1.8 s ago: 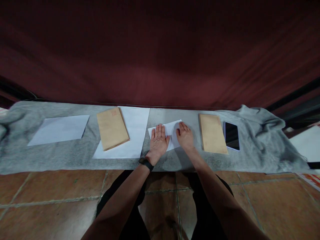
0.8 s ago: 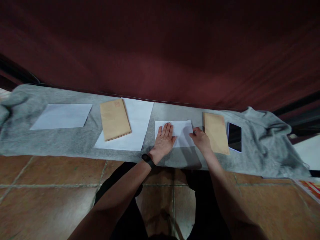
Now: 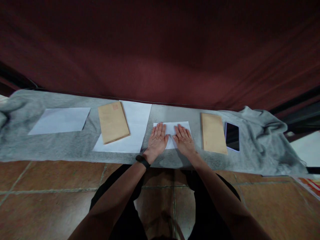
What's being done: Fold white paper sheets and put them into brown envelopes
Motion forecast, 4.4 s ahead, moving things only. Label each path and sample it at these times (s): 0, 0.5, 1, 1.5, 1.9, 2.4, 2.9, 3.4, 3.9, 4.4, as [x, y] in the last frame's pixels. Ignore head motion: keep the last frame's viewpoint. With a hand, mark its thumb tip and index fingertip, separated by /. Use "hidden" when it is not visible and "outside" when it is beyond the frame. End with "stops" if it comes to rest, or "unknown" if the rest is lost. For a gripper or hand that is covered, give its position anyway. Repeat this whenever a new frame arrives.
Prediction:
left hand: [167, 136]/[164, 126] [164, 135]/[160, 124] [174, 149]/[175, 136] [177, 151]/[172, 136] [174, 151]/[167, 135] [170, 149]/[162, 134] [172, 138]/[169, 128] [171, 134]/[170, 125] [170, 132]/[164, 123] [166, 132]/[158, 123]
right hand: [175, 137]/[175, 127] [182, 137]/[185, 127] [174, 146]/[173, 134] [179, 145]/[181, 133] [181, 145]/[185, 133] [182, 144]/[187, 133] [178, 136]/[178, 128] [172, 133]/[172, 126] [175, 131]/[178, 123] unknown

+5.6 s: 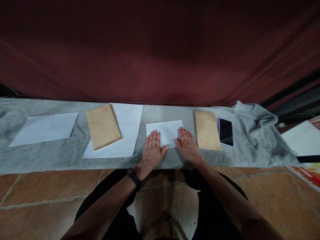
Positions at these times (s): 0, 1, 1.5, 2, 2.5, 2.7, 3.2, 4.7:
left hand: [167, 146]/[159, 133] [166, 145]/[166, 133] [166, 143]/[165, 132] [166, 142]/[165, 131] [166, 142]/[166, 132] [164, 138]/[160, 128] [159, 134]/[155, 123] [168, 151]/[169, 139]
right hand: [177, 140]/[179, 130] [169, 142]/[168, 133] [169, 141]/[168, 132] [170, 140]/[169, 130] [169, 140]/[169, 130] [171, 137]/[173, 127] [176, 134]/[179, 124] [166, 144]/[165, 134]

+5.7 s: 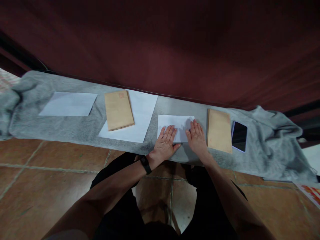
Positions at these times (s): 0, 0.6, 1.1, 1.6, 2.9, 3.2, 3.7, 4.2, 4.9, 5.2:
left hand: [180, 145]/[176, 130] [176, 131]/[176, 121] [172, 126]/[170, 116] [168, 127]/[163, 117] [173, 128]/[168, 119] [184, 130]/[182, 121] [176, 126]/[173, 116] [175, 132]/[175, 122] [172, 131]/[168, 120] [172, 131]/[168, 119]
right hand: [187, 132]/[190, 123] [179, 129]/[178, 121] [181, 125]/[185, 117] [187, 128]/[195, 120] [184, 133]/[190, 124] [186, 134]/[190, 124] [186, 130]/[189, 121] [177, 126]/[179, 118] [186, 129]/[193, 120] [183, 133]/[188, 123]

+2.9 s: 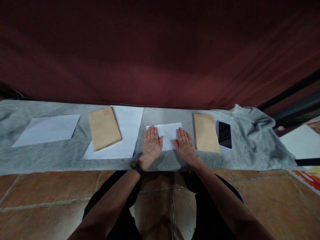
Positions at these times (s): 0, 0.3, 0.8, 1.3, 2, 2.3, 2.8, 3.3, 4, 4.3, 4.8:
left hand: [161, 138]/[156, 129] [172, 138]/[169, 129] [164, 136]/[160, 126] [164, 141]/[163, 132] [162, 141]/[156, 131] [161, 140]/[156, 130] [158, 136]/[154, 127] [155, 131]/[153, 127] [149, 118]/[151, 119] [158, 133]/[156, 128] [151, 126]/[148, 118]
right hand: [173, 141]/[178, 131] [175, 141]/[178, 131] [175, 137]/[176, 128] [166, 135]/[167, 127] [174, 136]/[180, 126] [172, 141]/[175, 130] [171, 145]/[174, 133] [164, 155]/[166, 140] unknown

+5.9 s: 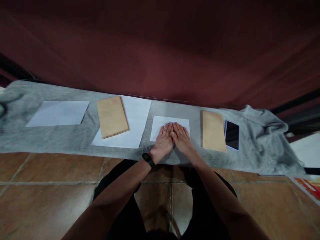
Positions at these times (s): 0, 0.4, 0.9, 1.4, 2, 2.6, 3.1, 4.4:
left hand: [172, 137]/[174, 126] [173, 137]/[173, 127] [165, 130]/[161, 120] [170, 130]/[168, 120] [169, 128]/[166, 119] [164, 132]/[159, 121] [167, 141]/[167, 129] [168, 143]/[167, 130]
right hand: [172, 133]/[172, 125] [174, 131]/[174, 123] [179, 130]/[183, 122] [179, 128]/[180, 121] [174, 128]/[178, 121] [178, 131]/[185, 122] [175, 140]/[177, 129] [177, 142]/[180, 130]

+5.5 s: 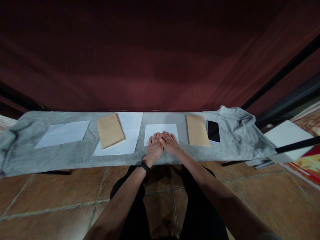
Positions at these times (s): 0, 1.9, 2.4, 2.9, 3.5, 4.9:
folded white paper sheet: [162, 134] [162, 135] [169, 114] [157, 137] [157, 133] [159, 134]
left hand: [161, 143]/[161, 136] [157, 137]/[152, 129] [143, 124]/[140, 117] [161, 138]/[165, 134] [151, 147]/[156, 138] [150, 132]/[148, 135]
right hand: [161, 140]/[162, 135] [175, 135]/[178, 132] [180, 121]/[179, 121] [164, 153]/[159, 152] [169, 143]/[165, 142] [167, 133]/[171, 137]

